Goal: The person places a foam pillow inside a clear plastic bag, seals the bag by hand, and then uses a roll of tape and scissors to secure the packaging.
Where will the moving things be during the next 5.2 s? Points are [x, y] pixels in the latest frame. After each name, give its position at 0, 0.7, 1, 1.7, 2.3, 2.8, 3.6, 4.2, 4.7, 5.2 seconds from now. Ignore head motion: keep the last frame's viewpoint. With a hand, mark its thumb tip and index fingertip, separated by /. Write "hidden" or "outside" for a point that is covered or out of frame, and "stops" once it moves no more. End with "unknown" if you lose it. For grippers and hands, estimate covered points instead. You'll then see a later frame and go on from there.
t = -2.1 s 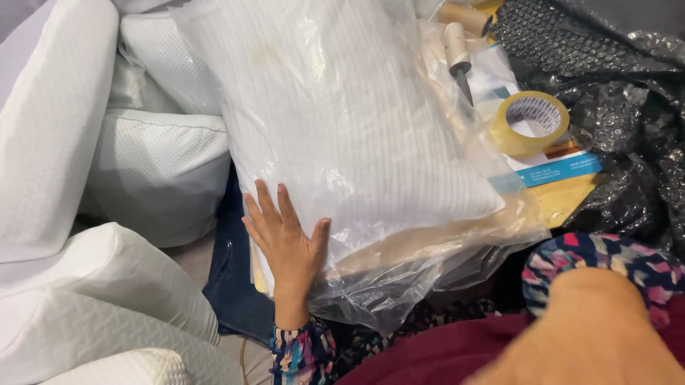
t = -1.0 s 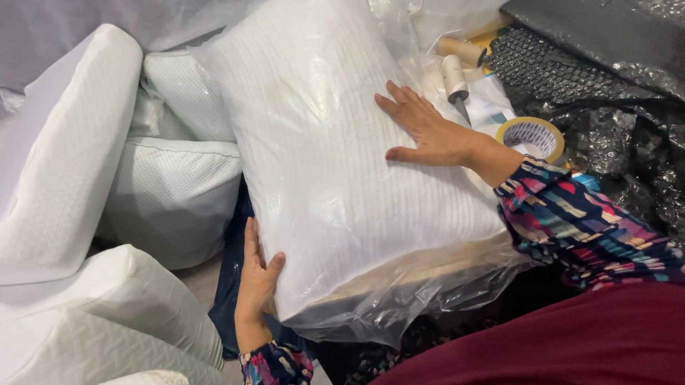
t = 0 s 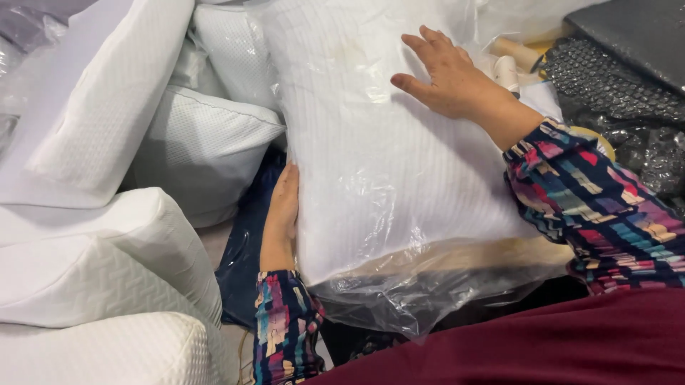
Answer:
white pillow in clear plastic bag: [385, 123] [387, 117] [397, 119] [395, 132] [400, 135] [407, 130] [414, 129] [422, 136] [422, 147] [399, 150]
left hand: [293, 164]/[298, 157] [289, 125]/[306, 129] [300, 116]/[305, 111] [278, 149]/[262, 136] [387, 234]/[357, 181] [367, 263]/[329, 214] [353, 268]/[323, 233] [405, 295]/[373, 241] [467, 278]/[456, 223] [515, 354]/[532, 312]
right hand: [397, 77]/[408, 39] [437, 13]/[452, 40] [452, 5]/[461, 21] [431, 67]/[447, 33] [451, 213]/[448, 138] [469, 247]/[470, 176] [532, 216]/[530, 177] [558, 288]/[539, 234] [605, 288]/[592, 267] [618, 333]/[602, 326]

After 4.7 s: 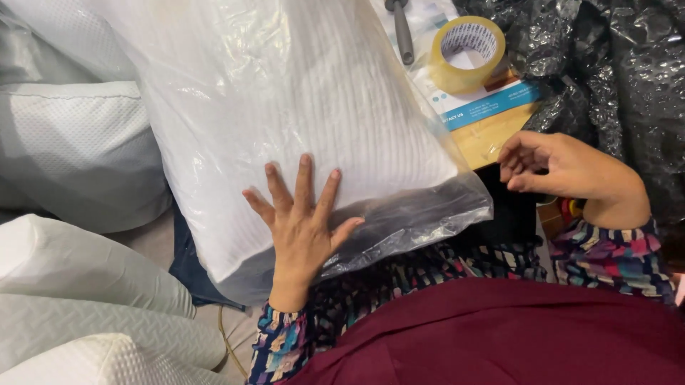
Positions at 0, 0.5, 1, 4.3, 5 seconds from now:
white pillow in clear plastic bag: [278, 96] [276, 101] [266, 89] [269, 73] [277, 90]
left hand: [369, 223]/[340, 172] [436, 274]/[445, 232] [351, 184]/[303, 142] [213, 127]/[161, 73] [287, 130]/[237, 76]
right hand: [507, 191]/[497, 171] [525, 229]/[512, 225] [354, 185]/[324, 137] unknown

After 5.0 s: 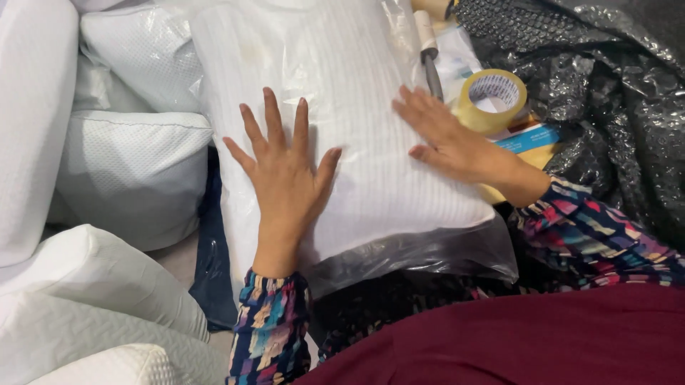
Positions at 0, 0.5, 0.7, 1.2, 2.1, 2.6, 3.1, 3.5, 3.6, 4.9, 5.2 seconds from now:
white pillow in clear plastic bag: [326, 118] [329, 122] [330, 124] [315, 114] [315, 114] [315, 114] [309, 114] [299, 110] [290, 108] stops
roll of clear yellowish tape: [491, 102] [491, 102] [491, 102] [497, 98] [496, 84] [477, 88] [454, 101] [437, 91] [430, 93] [452, 115] [453, 118]
yellow-handled scissors: hidden hidden hidden hidden hidden hidden hidden [452, 171] [452, 171] [487, 110] [499, 90]
left hand: [340, 150]/[304, 102] [379, 195]/[342, 148] [397, 199]/[362, 151] [471, 120]/[480, 76] [472, 88]/[467, 79] [444, 82]/[445, 86] [433, 87]/[430, 86] [413, 71]/[408, 78] [407, 75]/[401, 81] [439, 95]/[435, 95] [441, 100]/[440, 99]
right hand: [413, 145]/[399, 92] [458, 174]/[454, 117] [455, 184]/[454, 119] [479, 130]/[486, 97] [500, 99]/[515, 67] [482, 105]/[492, 79] [447, 190]/[437, 189] [417, 207]/[405, 209] [412, 207]/[402, 214] [496, 110]/[491, 107] [462, 111]/[459, 89]

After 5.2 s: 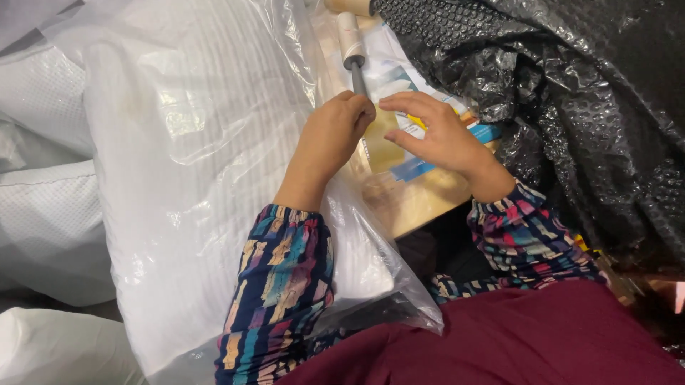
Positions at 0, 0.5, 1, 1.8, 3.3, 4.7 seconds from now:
left hand: [367, 118]/[366, 116] [385, 127]/[376, 98] [390, 142]/[375, 89] [393, 151]/[377, 82] [377, 114]/[363, 108] [374, 113]/[361, 114]
right hand: [387, 130]/[380, 107] [386, 110]/[388, 114] [381, 105]/[383, 109] [386, 97]/[388, 102] [385, 101]/[386, 106] [422, 99]/[421, 95]

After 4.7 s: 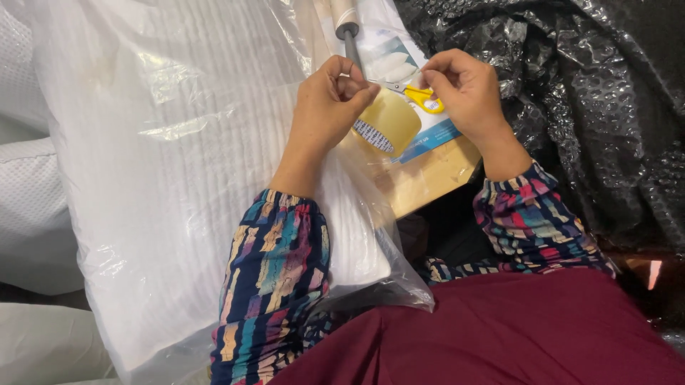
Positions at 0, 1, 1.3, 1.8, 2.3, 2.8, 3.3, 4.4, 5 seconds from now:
left hand: [375, 87]/[361, 88] [376, 89]/[362, 87] [377, 88]/[361, 84] [381, 104]/[362, 77] [369, 94]/[362, 76] [373, 97]/[367, 74] [378, 105]/[363, 70] [371, 82]/[360, 78] [375, 94]/[382, 78]
right hand: [426, 74]/[425, 70] [425, 63]/[423, 50] [391, 78]/[384, 68] [383, 82]/[386, 81] [384, 82]/[384, 87] [384, 75]/[386, 81] [387, 72]/[391, 78] [394, 68]/[395, 77] [395, 68]/[394, 78]

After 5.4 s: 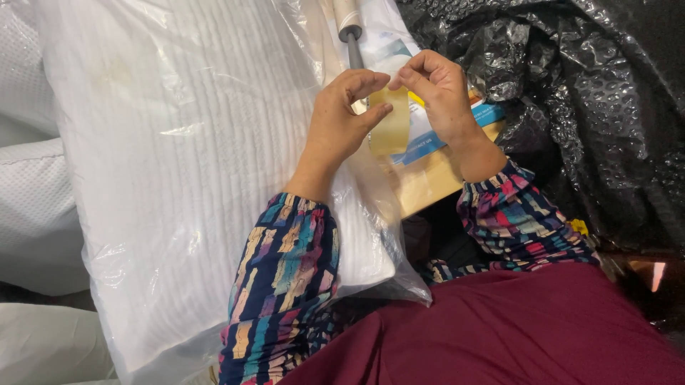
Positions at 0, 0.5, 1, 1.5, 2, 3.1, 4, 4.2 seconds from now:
yellow-handled scissors: [416, 98] [416, 98] [421, 95] [435, 101] [461, 104] [446, 97] stops
right hand: [399, 69]/[400, 79] [416, 74]/[414, 73] [436, 104]/[443, 103] [459, 104]/[445, 84] [477, 134]/[469, 94] [468, 113]/[454, 88] [461, 111]/[456, 89] [460, 110]/[457, 88]

